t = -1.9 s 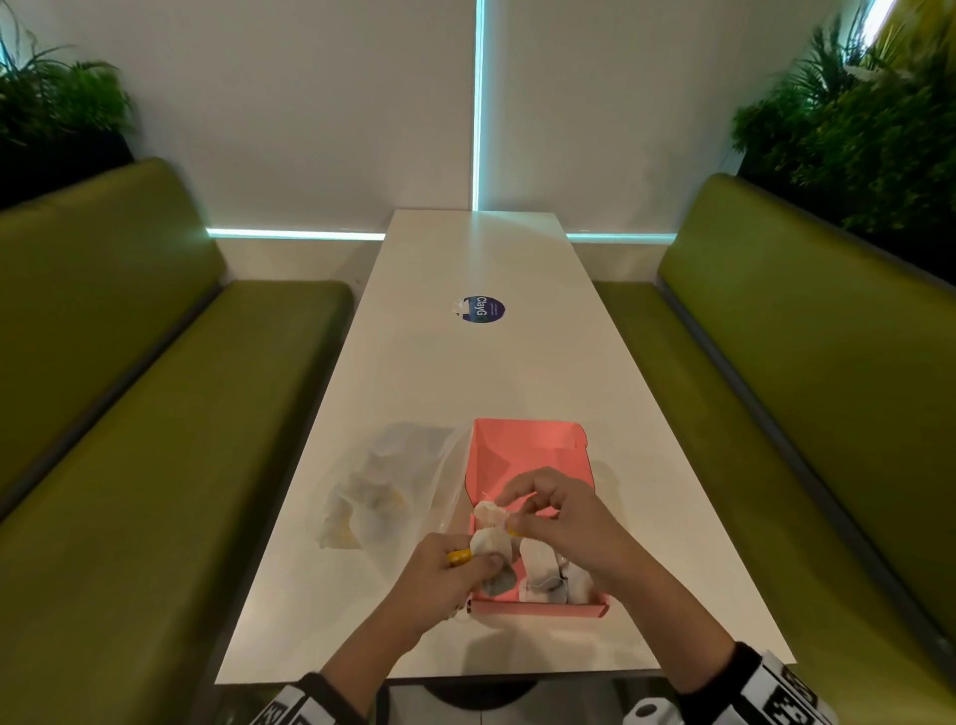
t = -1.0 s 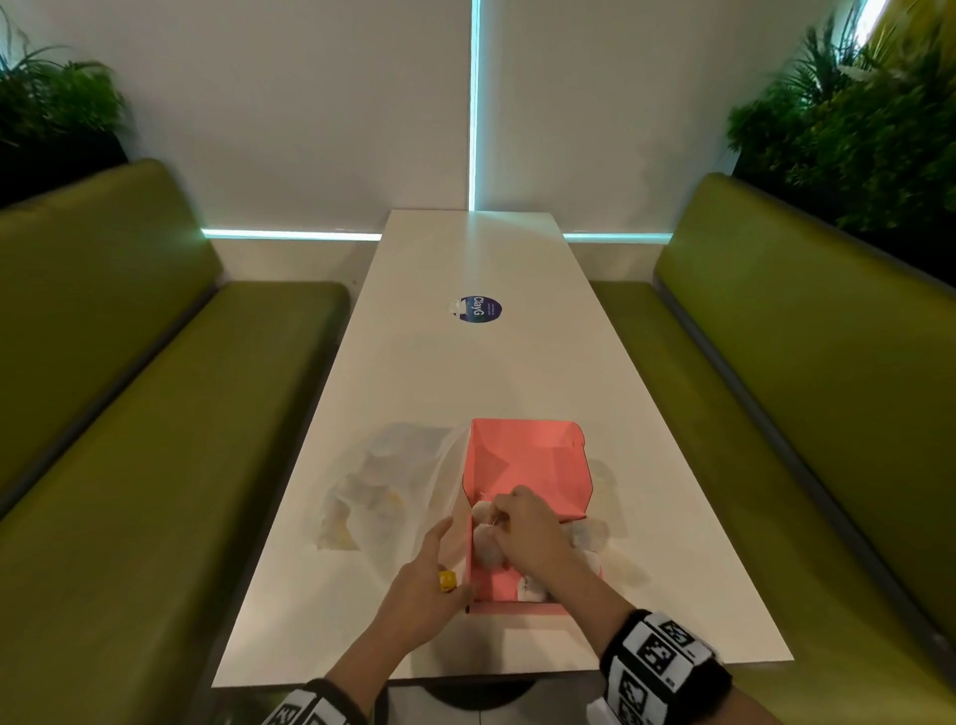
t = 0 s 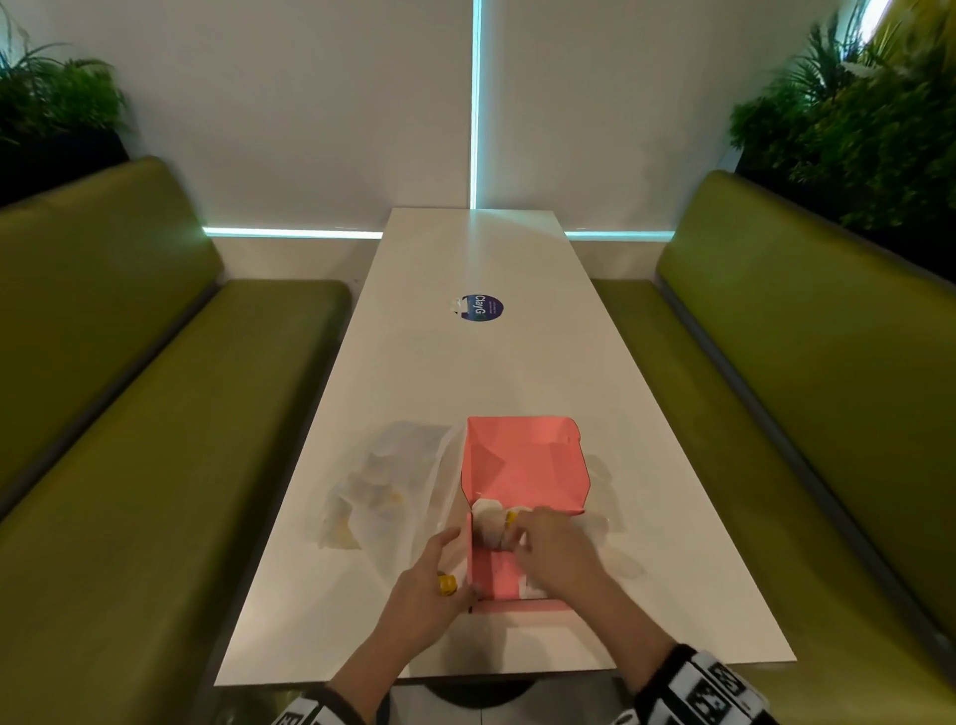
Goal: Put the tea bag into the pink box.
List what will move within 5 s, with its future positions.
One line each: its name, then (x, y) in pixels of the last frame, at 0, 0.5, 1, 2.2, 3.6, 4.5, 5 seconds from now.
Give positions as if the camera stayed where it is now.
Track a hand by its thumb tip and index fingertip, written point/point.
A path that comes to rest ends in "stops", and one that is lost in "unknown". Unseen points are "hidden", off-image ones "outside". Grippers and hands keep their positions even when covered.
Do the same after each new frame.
yellow tea bag tags: (447, 584) (450, 583) (453, 539) (444, 560) (444, 587) (458, 569) (466, 578)
white tea bag: hidden (537, 558) (535, 541) (512, 532) (489, 539) stops
white tea bag: hidden hidden hidden hidden hidden (538, 597) (507, 566)
left hand: (483, 578)/(462, 522) (485, 577)/(464, 527) (492, 521)/(506, 514) (483, 555)/(472, 549) (481, 590)/(463, 589) (500, 573)/(493, 545) (514, 573)/(510, 573)
right hand: (524, 536)/(510, 532) (533, 533)/(546, 545) (535, 535)/(538, 530) (525, 524)/(514, 530) (508, 556)/(490, 551) (544, 564)/(544, 562) (514, 561)/(510, 541)

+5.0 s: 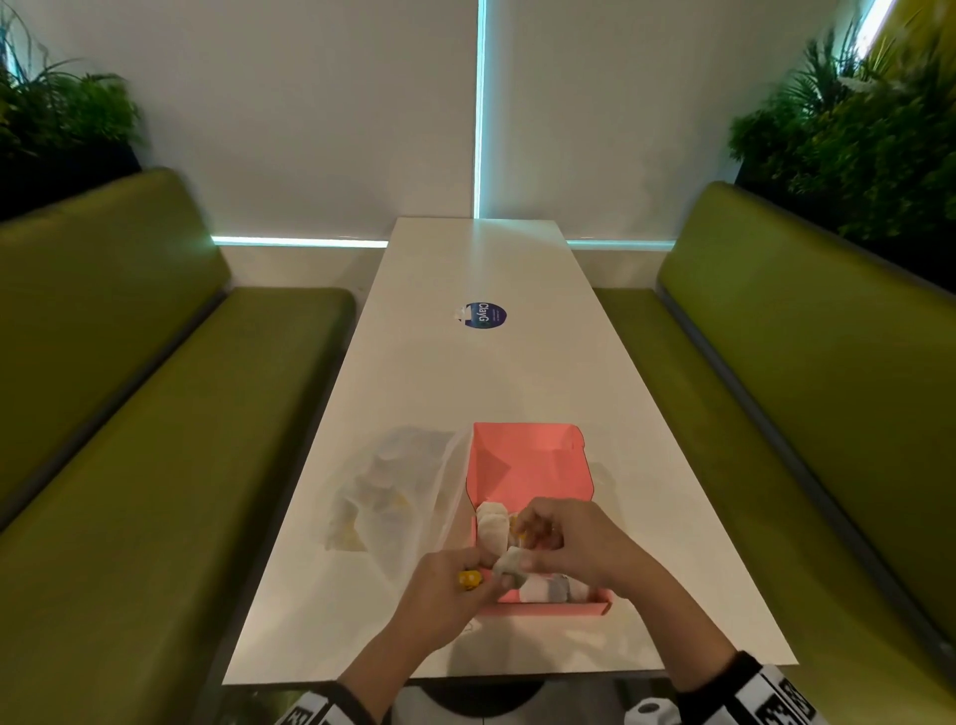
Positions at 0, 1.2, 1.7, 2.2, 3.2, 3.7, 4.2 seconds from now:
yellow tea bag tags: (471, 578) (457, 589) (458, 588) (457, 589) (454, 582) (493, 542) (461, 528)
white tea bag: (511, 567) (514, 543) (516, 542) (521, 544) (522, 554) stops
white tea bag: hidden hidden hidden hidden (538, 566) (530, 516) (543, 483)
left hand: (518, 573)/(513, 574) (494, 586)/(457, 520) (496, 586)/(462, 523) (493, 588)/(460, 528) (482, 577)/(474, 554) (532, 532)/(533, 532) (498, 509)/(496, 490)
right hand: (518, 562)/(514, 542) (524, 538)/(523, 536) (522, 529)/(520, 536) (533, 526)/(536, 535) (533, 548)/(538, 550) (533, 509)/(536, 504) (557, 476)/(565, 474)

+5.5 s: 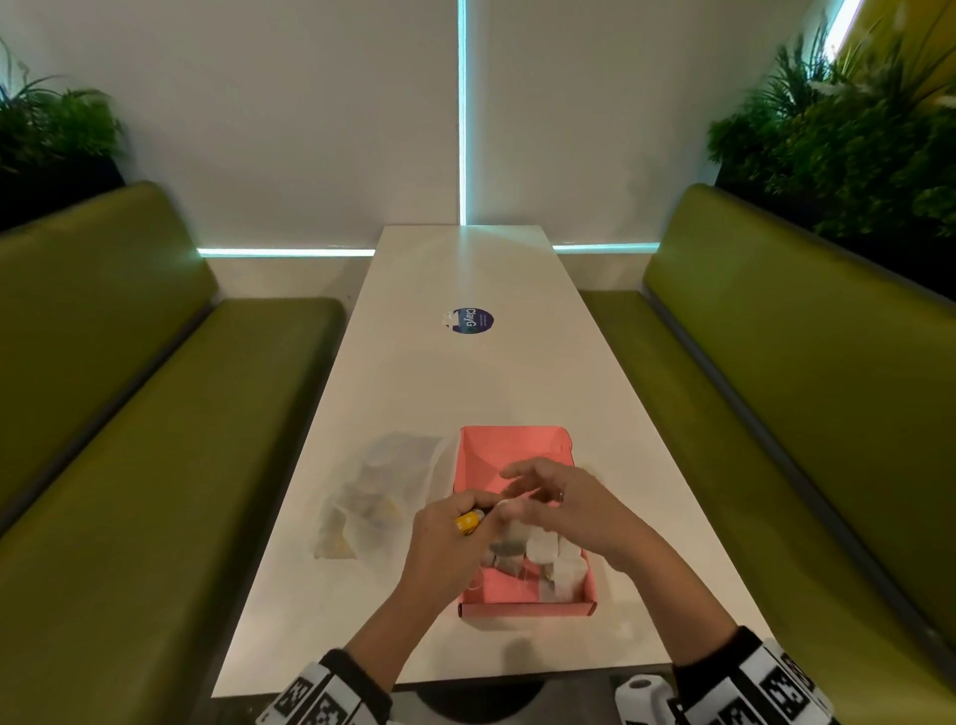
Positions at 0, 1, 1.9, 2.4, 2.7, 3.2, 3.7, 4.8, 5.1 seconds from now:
yellow tea bag tags: (469, 522) (452, 516) (469, 546) (469, 569) (445, 569) (436, 588) stops
white tea bag: (508, 526) (492, 521) (504, 574) (498, 553) (498, 551) (477, 551) stops
left hand: (508, 505)/(514, 510) (480, 488)/(483, 499) (509, 534)/(500, 537) (516, 574)/(501, 575) (490, 573)/(473, 542) (468, 582)/(445, 557) (471, 580)/(450, 563) (470, 580)/(454, 576) (469, 578)/(453, 575)
right hand: (504, 505)/(498, 482) (491, 569)/(493, 594) (504, 540)/(510, 547) (498, 560)/(497, 545) (510, 547)/(514, 557) (480, 538)/(476, 542) (470, 574)/(466, 561) (528, 588)/(529, 566) (529, 535)/(526, 537)

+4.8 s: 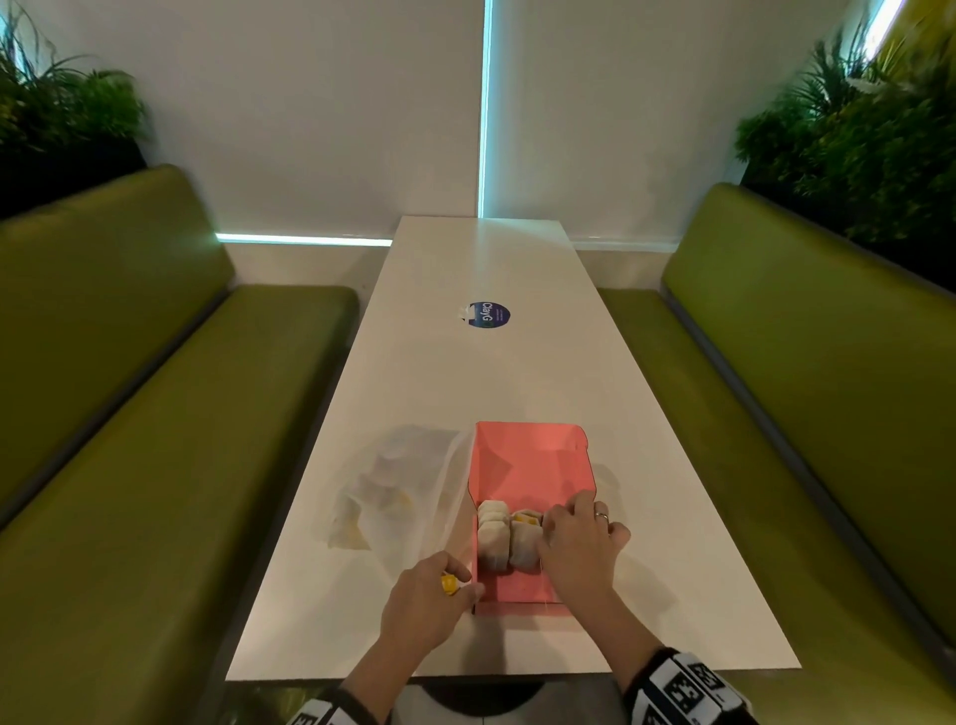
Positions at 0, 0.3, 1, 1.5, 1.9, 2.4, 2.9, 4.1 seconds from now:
yellow tea bag tags: (450, 583) (449, 582) (464, 578) (459, 579) (477, 560) (488, 557) (449, 527) (466, 517)
white tea bag: hidden hidden hidden (563, 532) (567, 511) (539, 561) (580, 609) (530, 528)
left hand: (484, 577)/(468, 572) (483, 575)/(468, 571) (495, 577)/(482, 564) (485, 575)/(479, 566) (509, 547)/(521, 508) (534, 545)/(532, 533) (483, 505)/(491, 493) (516, 504)/(515, 511)
right hand: (541, 588)/(544, 565) (544, 535)/(541, 537) (558, 516)/(548, 518) (578, 535)/(569, 522) (564, 500)/(567, 500) (533, 530)/(527, 515) (552, 579)/(549, 575) (551, 486)/(476, 554)

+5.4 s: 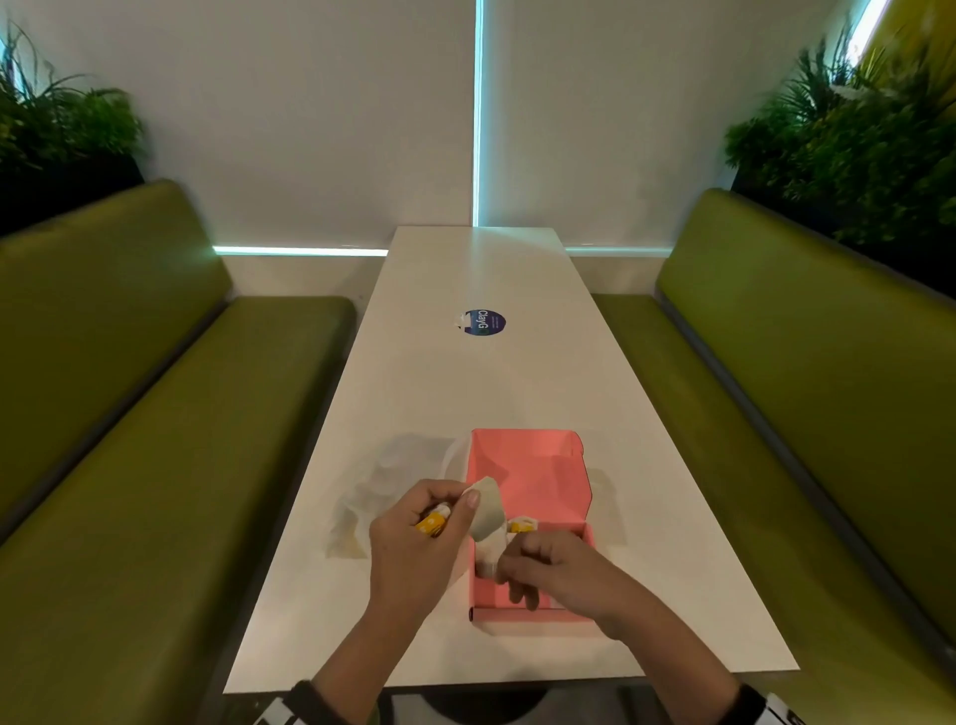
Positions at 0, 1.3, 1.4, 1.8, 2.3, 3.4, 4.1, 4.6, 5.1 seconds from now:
yellow tea bag tags: (432, 522) (454, 561) (475, 581) (481, 585) (447, 585) (450, 591) (442, 572) (474, 571) (461, 566)
white tea bag: (485, 508) (519, 576) (522, 581) (513, 589) (515, 572) (486, 558) (491, 566) hidden hidden
white tea bag: hidden hidden hidden hidden hidden (569, 551) (585, 494) (529, 570) (502, 550)
left hand: (470, 497)/(470, 497) (506, 561)/(497, 508) (525, 609)/(525, 534) (533, 595)/(506, 596) (483, 586)/(457, 535) (483, 595)/(466, 558) (473, 564)/(477, 563) (515, 574)/(512, 532) (500, 554)/(493, 533)
right hand: (503, 561)/(498, 583) (529, 567)/(556, 580) (530, 578)/(557, 589) (516, 574)/(519, 540) (521, 559)/(513, 567) (486, 583)/(478, 582) (587, 500)/(600, 504) (543, 550)/(541, 548) (504, 579)/(499, 557)

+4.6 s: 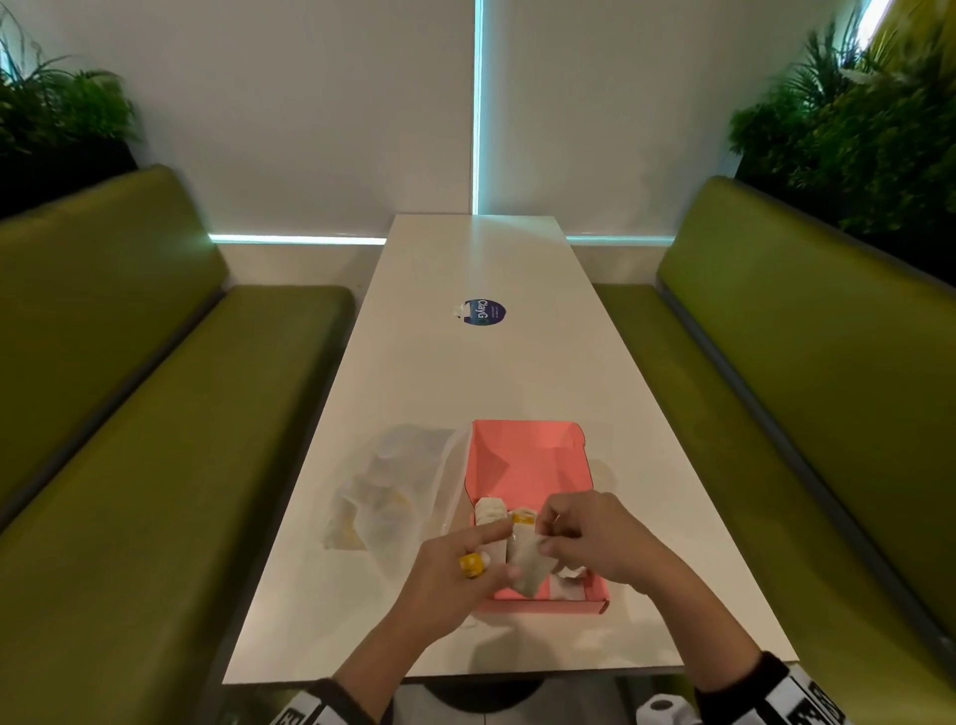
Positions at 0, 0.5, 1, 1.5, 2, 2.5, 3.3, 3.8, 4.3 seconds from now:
yellow tea bag tags: (474, 564) (460, 558) (451, 583) (451, 581) (448, 584) (450, 583) (470, 573) (446, 577) (442, 582)
white tea bag: (529, 562) (502, 543) (493, 564) (490, 558) (490, 563) (492, 565) hidden hidden hidden
white tea bag: (575, 551) (575, 551) (575, 551) (575, 551) (575, 551) (567, 549) (517, 577) (505, 570) (489, 571)
left hand: (515, 566)/(512, 524) (500, 546)/(493, 525) (482, 587)/(456, 532) (485, 585)/(467, 546) (482, 588)/(463, 548) (484, 587)/(465, 547) (513, 575)/(506, 579) (488, 578)/(458, 520) (469, 582)/(449, 531)
right hand: (543, 542)/(541, 540) (504, 571)/(499, 549) (492, 561)/(499, 547) (492, 543)/(501, 528) (501, 541)/(511, 538) (582, 528)/(580, 528) (515, 555)/(512, 544) (518, 576)/(529, 577) (493, 556)/(498, 559)

